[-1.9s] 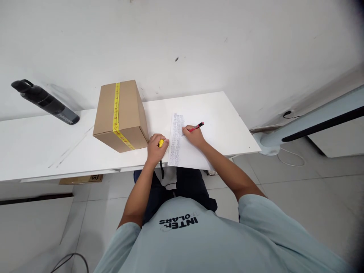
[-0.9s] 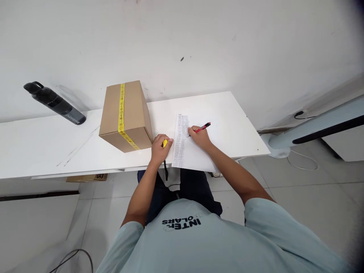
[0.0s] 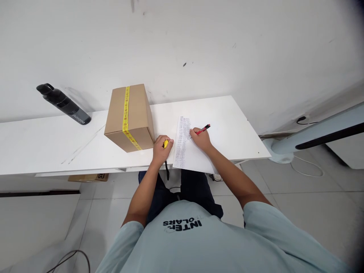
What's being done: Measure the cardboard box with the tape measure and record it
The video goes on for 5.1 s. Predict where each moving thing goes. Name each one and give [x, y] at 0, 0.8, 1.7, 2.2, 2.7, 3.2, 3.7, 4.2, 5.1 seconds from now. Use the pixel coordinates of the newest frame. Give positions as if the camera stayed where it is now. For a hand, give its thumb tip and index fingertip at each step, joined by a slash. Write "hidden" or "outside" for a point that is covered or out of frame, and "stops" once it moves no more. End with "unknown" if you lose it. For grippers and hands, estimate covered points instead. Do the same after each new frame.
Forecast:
cardboard box with yellow tape: [130, 118] [130, 118] [130, 118] [130, 118] [130, 118] [130, 118] [130, 118] [131, 122] [134, 133]
yellow tape measure: [166, 143] [166, 143] [177, 176] [185, 182] [177, 187] [189, 166] [168, 109] [154, 114] [162, 115]
red and black pen: [201, 130] [203, 130] [187, 124] [189, 131] stops
white sheet of paper with notes: [194, 149] [194, 149] [194, 152] [199, 162] stops
left hand: [172, 140]/[171, 142] [172, 139]/[171, 142] [183, 179]/[181, 168] [186, 189]/[188, 176] [167, 188]/[164, 195] [99, 176]/[101, 187] [94, 128]/[92, 137] unknown
right hand: [190, 131]/[199, 136] [192, 129]/[198, 136] [188, 135]/[185, 130] [186, 179]/[176, 179] [173, 195]/[173, 184] [186, 173]/[187, 161] [167, 113]/[168, 101] [152, 120]/[152, 107] [162, 122]/[159, 104]

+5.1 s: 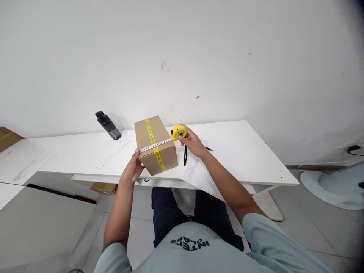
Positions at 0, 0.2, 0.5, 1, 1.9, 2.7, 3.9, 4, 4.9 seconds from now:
cardboard box with yellow tape: [155, 146] [159, 147] [158, 150] [155, 149] [156, 148] [152, 149] [152, 149] [152, 150] [140, 160]
yellow tape measure: [179, 132] [184, 136] [185, 148] [172, 156] [170, 162] [183, 147] [167, 115] [167, 115] [171, 133]
left hand: [138, 147]/[146, 148] [139, 151]/[149, 149] [139, 151]/[144, 155] [131, 145]/[128, 154] [136, 146]/[134, 148] [135, 170]/[133, 185] [146, 163]/[152, 174] [144, 162]/[150, 173] [113, 169]/[112, 169]
right hand: [178, 137]/[177, 124] [183, 143]/[182, 128] [184, 153]/[186, 141] [169, 162]/[173, 154] [166, 167]/[168, 159] [184, 153]/[183, 139] [171, 114]/[171, 110] [171, 114]/[171, 110] [173, 134]/[174, 124]

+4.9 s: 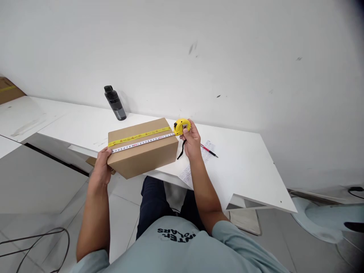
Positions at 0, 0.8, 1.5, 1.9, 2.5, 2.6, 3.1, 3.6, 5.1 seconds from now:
cardboard box with yellow tape: [142, 147] [145, 143] [146, 140] [146, 140] [146, 143] [146, 143] [151, 144] [158, 151] [165, 144]
yellow tape measure: [182, 127] [186, 130] [210, 156] [176, 180] [171, 172] [170, 172] [175, 179] [184, 189] [189, 176]
left hand: [112, 149]/[111, 149] [117, 141]/[110, 149] [128, 168]/[120, 184] [172, 186]/[166, 196] [132, 167]/[122, 161] [135, 168]/[125, 162] [124, 171]/[122, 163] unknown
right hand: [184, 128]/[187, 119] [187, 132]/[192, 123] [213, 161]/[219, 149] [179, 185]/[181, 169] [171, 173]/[179, 156] [171, 172]/[178, 156] [176, 181]/[182, 156] [190, 192]/[191, 156] [183, 180]/[194, 164]

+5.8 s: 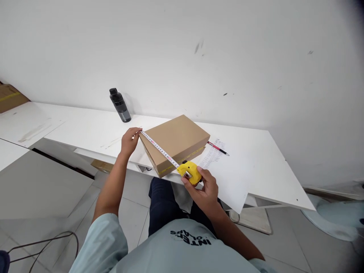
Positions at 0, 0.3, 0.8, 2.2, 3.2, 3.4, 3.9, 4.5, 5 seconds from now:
yellow tape measure: [190, 172] [182, 168] [182, 166] [186, 170] [195, 198] [193, 197] [186, 192] [185, 199] [203, 166]
red and black pen: [218, 148] [218, 148] [218, 148] [218, 148] [218, 148] [218, 148] [218, 148] [218, 142] [263, 136]
white sheet of paper with notes: [224, 173] [224, 173] [224, 173] [224, 173] [224, 173] [224, 173] [224, 173] [220, 168] [229, 167]
right hand: [183, 180]/[193, 169] [177, 173]/[183, 164] [176, 171]/[183, 163] [185, 176]/[190, 164] [191, 204]/[190, 189] [190, 203]/[189, 193] [182, 198]/[183, 187] [224, 147]/[227, 141] [252, 139]/[244, 139]

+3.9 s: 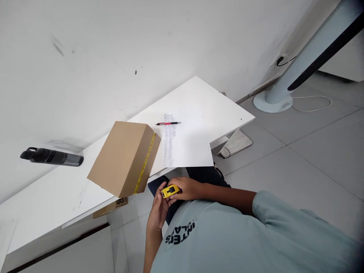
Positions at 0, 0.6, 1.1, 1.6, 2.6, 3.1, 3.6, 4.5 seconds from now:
yellow tape measure: [170, 191] [170, 201] [164, 162] [165, 158] [168, 161] stops
red and black pen: [168, 124] [167, 124] [188, 96] [198, 121] [182, 134] [182, 131] stops
left hand: [159, 191]/[165, 184] [160, 196]/[172, 184] [168, 163]/[162, 151] [170, 160]/[164, 151] [174, 161]/[167, 152] stops
right hand: [171, 198]/[167, 188] [171, 127]/[171, 119] [182, 107]/[179, 109] [187, 109]/[191, 104] [166, 131]/[172, 137] [168, 130]/[178, 135] [169, 131]/[178, 135] [172, 129]/[180, 134]

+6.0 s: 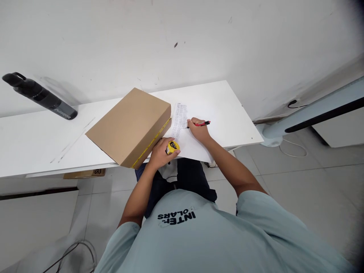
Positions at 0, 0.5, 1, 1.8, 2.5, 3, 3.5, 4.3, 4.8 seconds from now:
yellow tape measure: [173, 147] [173, 149] [172, 148] [187, 167] [180, 173] [167, 170] [168, 88] [164, 95] [168, 95]
red and black pen: [200, 124] [193, 128] [191, 122] [186, 127] stops
left hand: [178, 150]/[175, 140] [179, 153]/[175, 141] [179, 153]/[175, 142] [187, 182]/[183, 161] [165, 176]/[166, 179] [146, 176]/[148, 188] [99, 175]/[105, 187] [113, 162]/[115, 178] [111, 156]/[111, 172]
right hand: [188, 121]/[194, 127] [188, 121]/[187, 120] [198, 120]/[194, 114] [187, 170]/[185, 163] [178, 185]/[177, 162] [164, 177]/[165, 157] [170, 86]/[171, 81] [164, 95]/[162, 88] [166, 97]/[165, 88]

